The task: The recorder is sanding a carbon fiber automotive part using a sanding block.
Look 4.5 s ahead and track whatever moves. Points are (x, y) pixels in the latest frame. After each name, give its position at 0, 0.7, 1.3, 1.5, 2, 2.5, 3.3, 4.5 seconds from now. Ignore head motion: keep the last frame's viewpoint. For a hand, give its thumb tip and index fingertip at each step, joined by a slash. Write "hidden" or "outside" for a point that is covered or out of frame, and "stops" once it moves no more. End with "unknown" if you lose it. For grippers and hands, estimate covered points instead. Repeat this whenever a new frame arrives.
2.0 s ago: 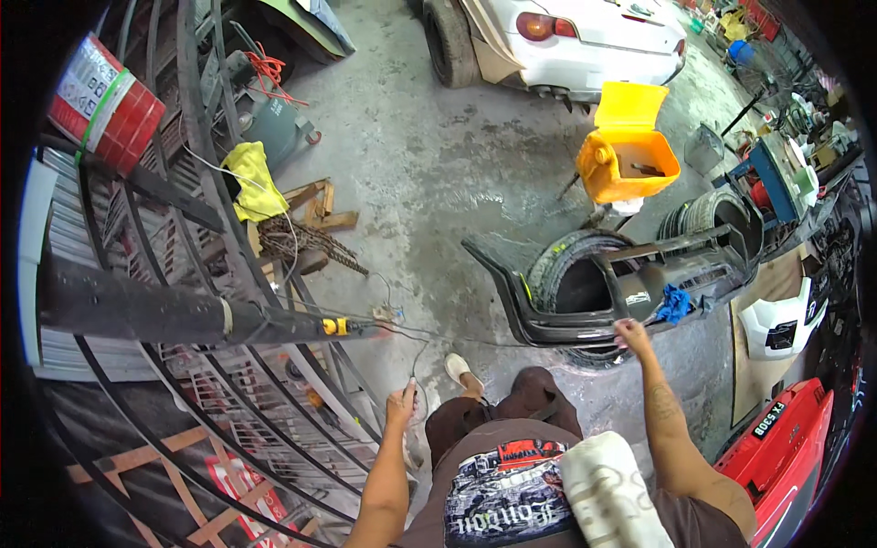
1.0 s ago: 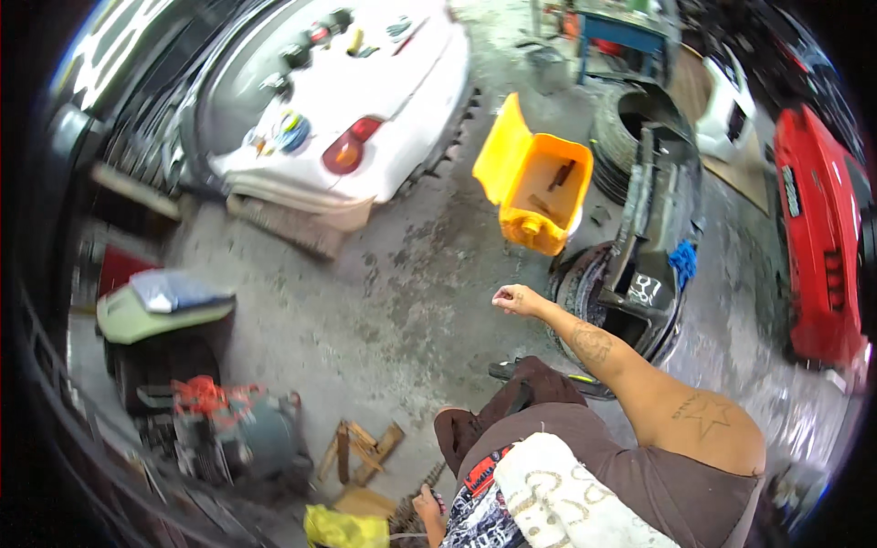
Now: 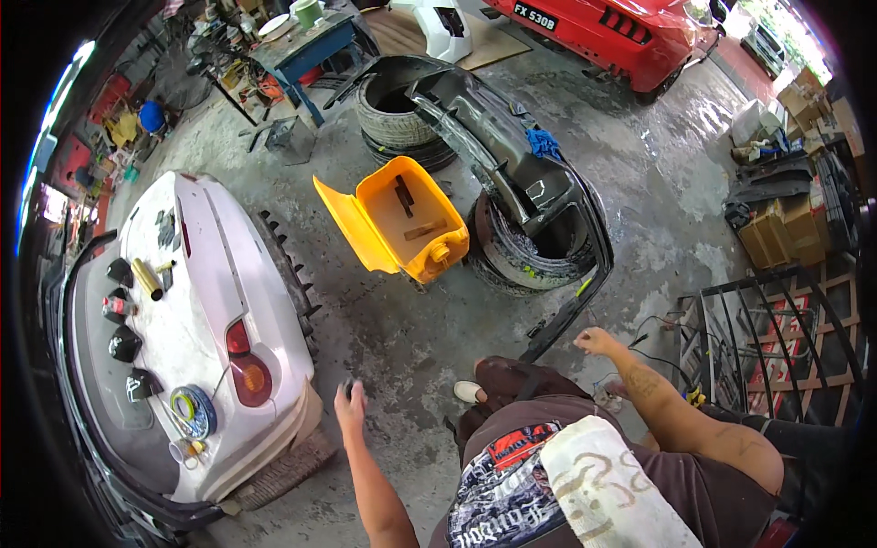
black and yellow sanding block: (348, 390) (398, 254) (393, 256) (407, 247) hidden hidden hidden (245, 197)
dark gray sandpaper piece: hidden hidden hidden hidden hidden (179, 246) (179, 246) (260, 186)
left hand: (354, 377)/(359, 385) (383, 234)/(396, 240) (375, 244)/(389, 244) (395, 230)/(411, 235) (388, 185)/(397, 197) (318, 293)/(327, 307) (272, 285)/(279, 302) (255, 188)/(259, 195)
right hand: (570, 340)/(576, 341) (423, 242)/(426, 243) (418, 250)/(423, 261) (427, 243)/(421, 253) (422, 219)/(419, 226) (512, 220)/(517, 225) (511, 256)/(517, 262) (397, 246)/(402, 255)

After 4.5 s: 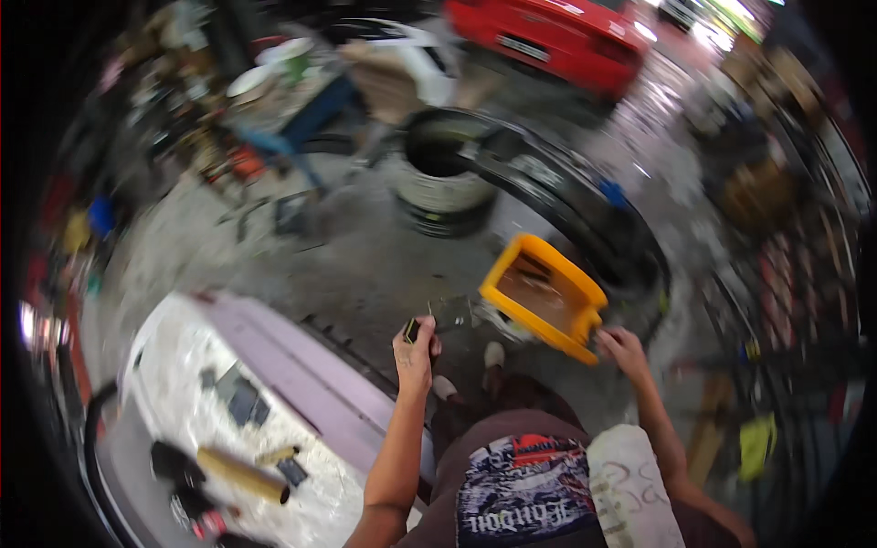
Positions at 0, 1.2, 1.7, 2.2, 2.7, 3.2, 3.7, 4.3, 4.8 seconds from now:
black and yellow sanding block: (411, 330) (327, 356) (248, 368) (195, 373) (520, 317) (572, 360) (580, 349) hidden hidden
dark gray sandpaper piece: (208, 377) (208, 377) (208, 377) (195, 343) (550, 321) (651, 441) (671, 480) (727, 392) (745, 316)
dark gray sandpaper piece: (449, 314) hidden hidden (581, 308) hidden hidden hidden hidden hidden
left hand: (429, 316)/(432, 323) (324, 351)/(322, 344) (213, 376)/(211, 385) (188, 342)/(189, 351) (549, 318)/(534, 308) (586, 355)/(586, 349) (589, 350)/(585, 348) (649, 305)/(633, 307) (639, 356)/(626, 370)
right hand: (603, 330)/(600, 335) (645, 380)/(649, 384) (645, 377)/(650, 382) (601, 304)/(609, 310) (570, 329)/(561, 324) (656, 441)/(649, 442) (679, 479)/(674, 484) (737, 390)/(733, 395) (749, 312)/(748, 315)

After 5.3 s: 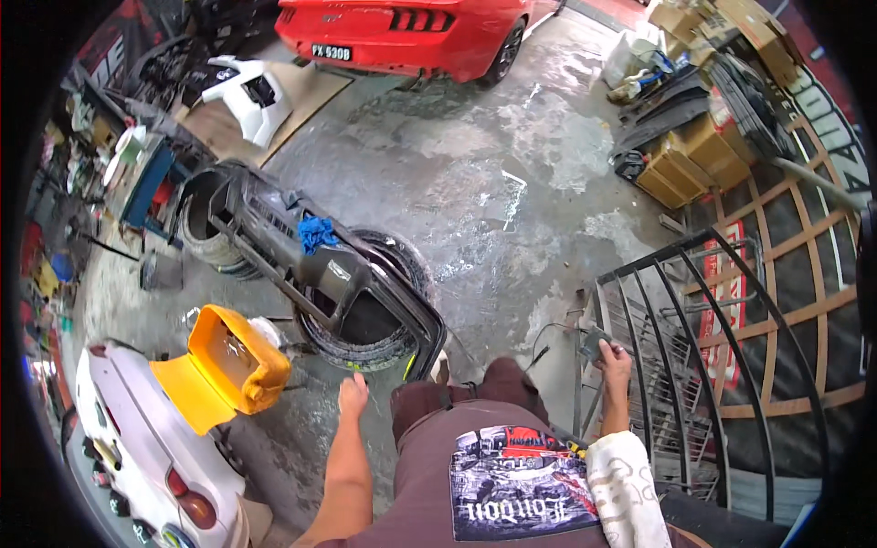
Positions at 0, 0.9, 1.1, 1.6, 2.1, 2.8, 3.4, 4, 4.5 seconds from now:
black and yellow sanding block: hidden hidden hidden (417, 165) (355, 126) (342, 127) (345, 127) (350, 115) (350, 116)
dark gray sandpaper piece: (595, 344) (607, 211) (592, 189) (448, 134) (368, 120) (343, 118) (353, 115) (360, 107) (358, 110)
left hand: (364, 379)/(354, 379) (407, 336)/(403, 348) (417, 282)/(414, 293) (402, 153)/(406, 155) (352, 117)/(344, 122) (335, 120)/(323, 133) (342, 118)/(328, 131) (343, 111)/(331, 121) (342, 115)/(333, 123)
right hand: (602, 338)/(603, 340) (611, 201)/(614, 206) (595, 179)/(597, 184) (450, 121)/(454, 131) (364, 110)/(366, 118) (345, 102)/(331, 110) (349, 105)/(341, 116) stops

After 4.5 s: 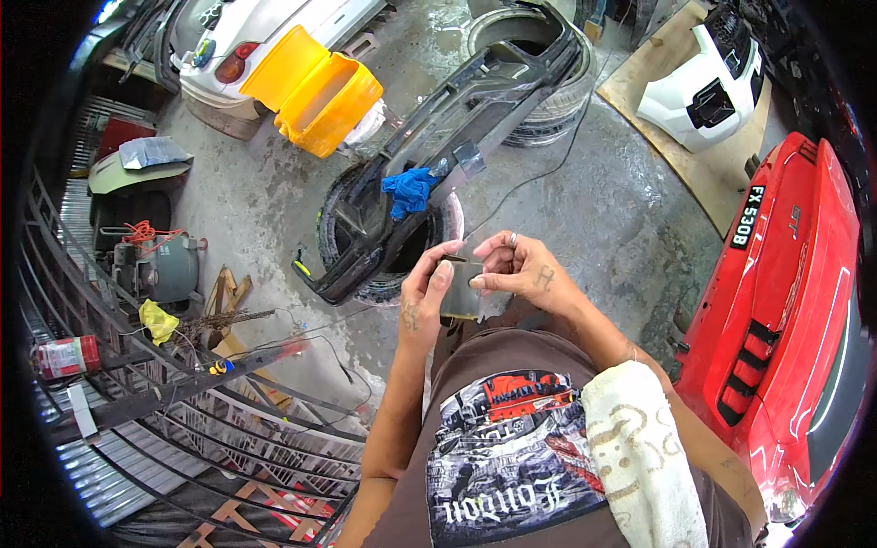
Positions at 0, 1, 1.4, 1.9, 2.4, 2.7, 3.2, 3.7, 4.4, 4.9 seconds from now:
black and yellow sanding block: (449, 274) (465, 275) (510, 250) (505, 224) (470, 224) (470, 244) (467, 250) (467, 257) (500, 283) (500, 272)
dark gray sandpaper piece: (470, 288) (477, 266) (520, 249) (517, 229) (486, 227) (486, 243) (484, 249) (481, 256) (509, 280) (507, 266)
left hand: (447, 262)/(455, 242) (465, 249)/(473, 239) (515, 228)/(514, 209) (516, 206)/(510, 185) (465, 192)/(472, 174) (463, 200)/(477, 181) (457, 207)/(473, 188) (453, 215)/(466, 195) (511, 271)/(509, 243) (510, 269)/(505, 239)
right hand: (478, 281)/(476, 252) (491, 265)/(483, 252) (530, 235)/(528, 227) (525, 246)/(521, 210) (508, 221)/(501, 197) (505, 229)/(497, 206) (500, 237)/(491, 210) (495, 244)/(480, 213) (526, 266)/(511, 273) (520, 255)/(513, 264)

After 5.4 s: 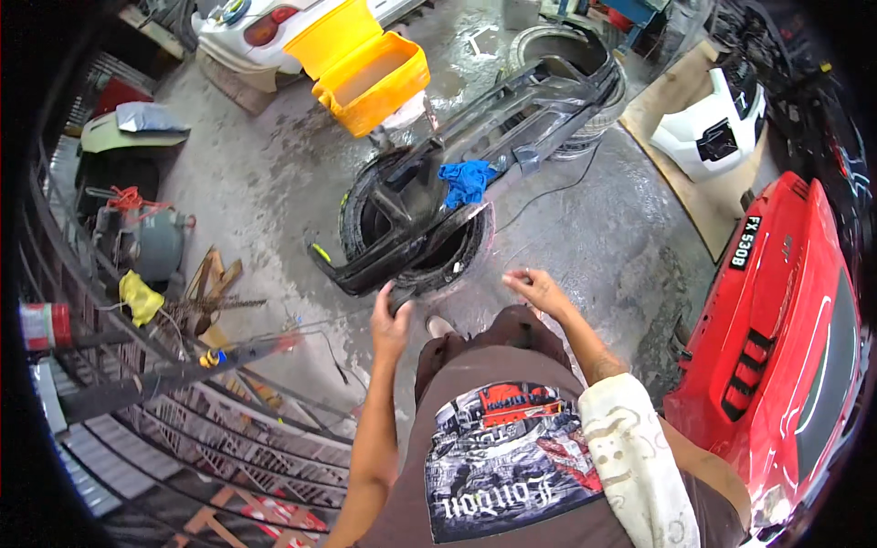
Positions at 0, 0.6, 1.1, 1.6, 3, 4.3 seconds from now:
black and yellow sanding block: (438, 302) (346, 324) (343, 97) hidden (386, 248) (366, 266)
dark gray sandpaper piece: (441, 300) (346, 324) (343, 97) hidden (386, 248) (370, 266)
left hand: (411, 301)/(395, 281) (356, 319)/(347, 310) (354, 95)/(350, 86) (368, 112)/(368, 112) (388, 252)/(388, 238) (369, 266)/(354, 256)
right hand: (509, 276)/(509, 274) (520, 248)/(526, 252) (489, 116)/(491, 110) (476, 118)/(481, 113) (420, 301)/(414, 270) (418, 245)/(416, 224)

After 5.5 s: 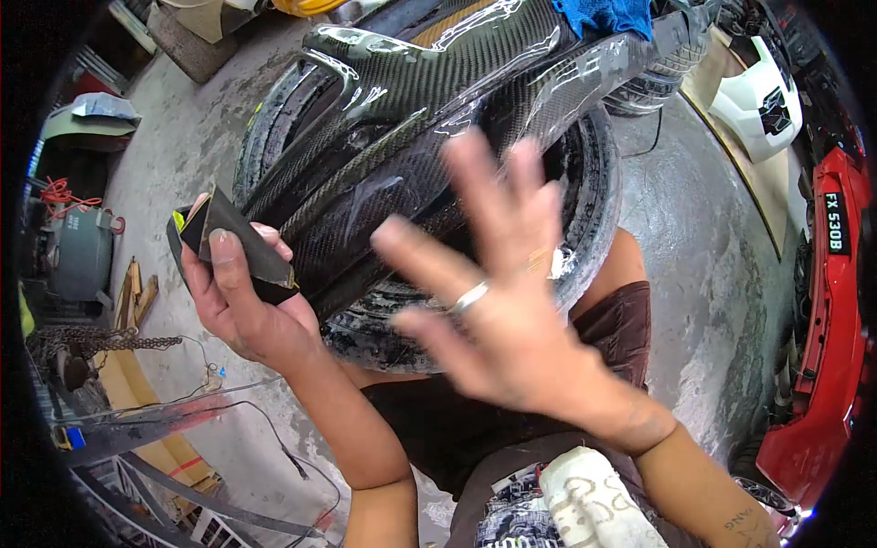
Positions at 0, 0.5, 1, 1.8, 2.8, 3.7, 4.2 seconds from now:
black and yellow sanding block: (233, 249) (304, 219) (399, 168) (408, 162) (439, 124) (452, 118) (421, 148)
dark gray sandpaper piece: (243, 244) (311, 219) (402, 171) (411, 166) (442, 125) (455, 120) (424, 150)
left hand: (215, 240)/(199, 207) (317, 218)/(257, 175) (392, 192)/(411, 138) (396, 172)/(410, 136) (418, 155)/(435, 123) (426, 144)/(450, 111) (419, 152)/(441, 119)
right hand: (414, 307)/(391, 229) (466, 8)/(469, 7) (432, 5)/(449, 5) outside/(448, 0) outside/(459, 11) outside/(451, 6) outside/(454, 4)

